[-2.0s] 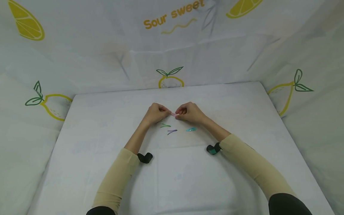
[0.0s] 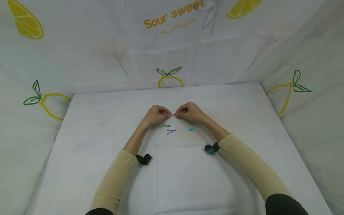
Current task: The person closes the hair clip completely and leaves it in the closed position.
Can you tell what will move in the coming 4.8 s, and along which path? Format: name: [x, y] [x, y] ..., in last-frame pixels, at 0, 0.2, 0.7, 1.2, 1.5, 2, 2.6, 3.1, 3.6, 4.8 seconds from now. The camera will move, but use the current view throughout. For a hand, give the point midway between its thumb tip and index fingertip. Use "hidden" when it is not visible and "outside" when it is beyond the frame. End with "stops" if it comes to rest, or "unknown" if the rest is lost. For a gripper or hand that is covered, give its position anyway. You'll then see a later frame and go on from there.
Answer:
pink snap hair clip: [173, 115] [173, 115] [173, 116] [173, 116] [173, 115] [173, 115] [173, 114] [176, 110] [179, 113] [181, 116]
left hand: [174, 116] [173, 116] [173, 116] [173, 116] [173, 116] [173, 116] [174, 114] [177, 111] [180, 113] [181, 118]
right hand: [180, 116] [180, 116] [180, 116] [180, 116] [180, 116] [181, 116] [180, 114] [184, 111] [187, 114] [189, 115]

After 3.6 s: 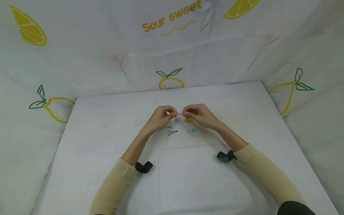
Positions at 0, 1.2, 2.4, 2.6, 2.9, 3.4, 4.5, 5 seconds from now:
pink snap hair clip: [180, 114] [181, 117] [183, 119] [184, 119] [185, 120] [186, 121] [188, 122] [189, 123]
left hand: [181, 114] [181, 119] [183, 120] [183, 121] [184, 122] [186, 123] [188, 125] [188, 126]
right hand: [188, 115] [189, 116] [193, 119] [194, 119] [194, 121] [196, 121] [197, 123] [197, 124]

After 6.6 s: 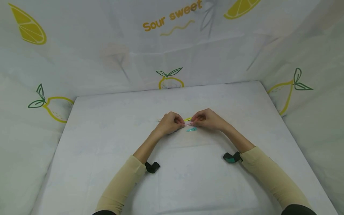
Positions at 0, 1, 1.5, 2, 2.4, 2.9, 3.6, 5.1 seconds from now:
left hand: [188, 126] [185, 123] [181, 123] [177, 123] [175, 124] [175, 126] [174, 130] [172, 133]
right hand: [197, 124] [193, 123] [190, 122] [186, 123] [184, 124] [183, 125] [181, 128] [179, 133]

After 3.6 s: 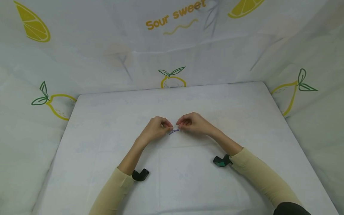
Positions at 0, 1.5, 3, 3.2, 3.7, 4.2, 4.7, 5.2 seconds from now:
left hand: [175, 129] [174, 133] [176, 138] [176, 138] [176, 139] [176, 139] [176, 136] [175, 133]
right hand: [183, 127] [180, 133] [181, 133] [181, 134] [181, 135] [181, 135] [180, 133] [181, 130]

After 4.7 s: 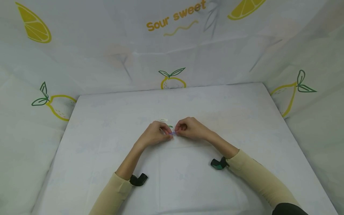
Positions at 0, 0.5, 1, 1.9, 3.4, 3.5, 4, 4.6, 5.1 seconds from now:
purple snap hair clip: [174, 133] [173, 129] [172, 127] [173, 125] stops
left hand: [176, 136] [175, 133] [174, 129] stops
right hand: [180, 134] [181, 131] [180, 129] [180, 128] [180, 127] [180, 127] stops

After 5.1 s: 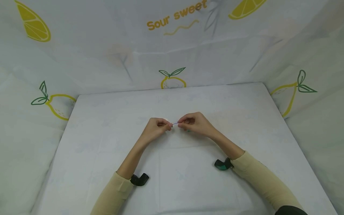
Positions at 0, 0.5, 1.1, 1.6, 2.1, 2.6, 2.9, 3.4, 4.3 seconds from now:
purple snap hair clip: [175, 124] [176, 125] [177, 126] [178, 127] [179, 128] [180, 129] stops
left hand: [175, 127] [176, 128] [176, 129] [176, 130] [177, 131] [178, 132] stops
right hand: [183, 125] [183, 126] [185, 128] [186, 129] [187, 130] stops

